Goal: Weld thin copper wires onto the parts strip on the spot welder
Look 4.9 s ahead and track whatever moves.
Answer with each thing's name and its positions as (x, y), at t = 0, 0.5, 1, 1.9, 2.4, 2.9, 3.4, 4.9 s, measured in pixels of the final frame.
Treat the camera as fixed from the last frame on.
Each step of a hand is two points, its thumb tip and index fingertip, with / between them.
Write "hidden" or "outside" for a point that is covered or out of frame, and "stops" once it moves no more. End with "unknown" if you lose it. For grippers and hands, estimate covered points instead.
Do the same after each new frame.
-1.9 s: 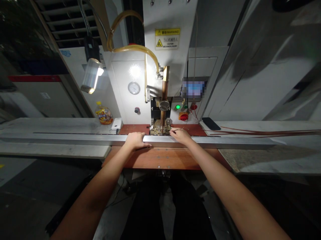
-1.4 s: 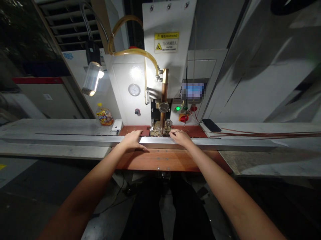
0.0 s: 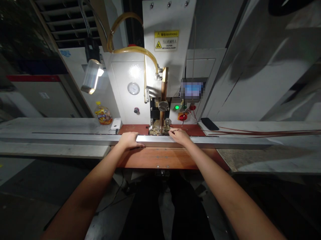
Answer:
right hand: (170, 132)/(169, 134) (170, 132)/(169, 134) (170, 132)/(169, 134) (171, 134)/(171, 137) (172, 134)/(171, 137) (173, 134)/(172, 136) (174, 134)/(174, 137) (177, 134)/(176, 137)

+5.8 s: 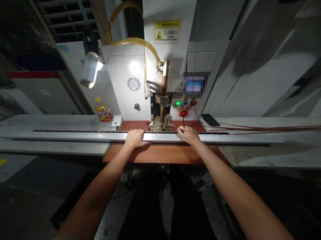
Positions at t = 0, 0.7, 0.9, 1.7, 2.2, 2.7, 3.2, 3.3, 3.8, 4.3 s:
left hand: (150, 143)/(145, 134) (151, 143)/(145, 134) (152, 143)/(144, 135) (153, 143)/(144, 135) (152, 142)/(144, 135) (152, 142)/(144, 135) (152, 142)/(145, 135) (153, 142)/(145, 135) (151, 144)/(147, 130) (144, 143)/(141, 129)
right hand: (178, 129)/(179, 133) (179, 129)/(179, 133) (179, 129)/(178, 132) (179, 128)/(178, 131) (178, 128)/(177, 130) (177, 126)/(177, 130) (175, 125)/(174, 129) (173, 125)/(172, 129) (171, 127)/(170, 130) (171, 127)/(170, 130)

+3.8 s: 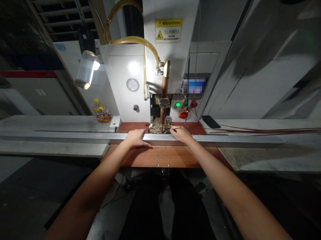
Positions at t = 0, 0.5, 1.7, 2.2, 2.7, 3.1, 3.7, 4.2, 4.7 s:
left hand: (151, 147)/(146, 132) (144, 146)/(140, 131) (145, 145)/(139, 136) stops

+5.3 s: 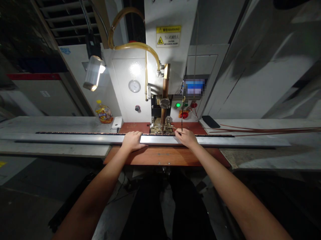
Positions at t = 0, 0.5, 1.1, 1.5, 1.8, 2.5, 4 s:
left hand: (147, 146)/(143, 135) (148, 146)/(143, 136) (150, 146)/(145, 136) (151, 146)/(146, 136) (151, 146)/(146, 137) (153, 145)/(145, 137) (153, 143)/(145, 137)

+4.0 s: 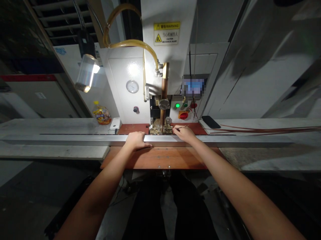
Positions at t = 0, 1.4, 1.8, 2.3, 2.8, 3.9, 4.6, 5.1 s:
left hand: (153, 146)/(144, 139) (145, 146)/(141, 130) (144, 146)/(139, 136) (144, 146)/(137, 137) (144, 146)/(137, 137) (144, 148)/(138, 137) stops

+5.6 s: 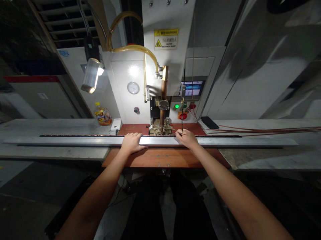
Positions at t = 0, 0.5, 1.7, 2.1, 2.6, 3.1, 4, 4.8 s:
right hand: (177, 133)/(176, 136) (178, 133)/(178, 136) (180, 133)/(180, 136) (180, 132)/(179, 135) (179, 132)/(178, 134) (179, 132)/(178, 134) (178, 130)/(177, 133) (170, 130)/(169, 133)

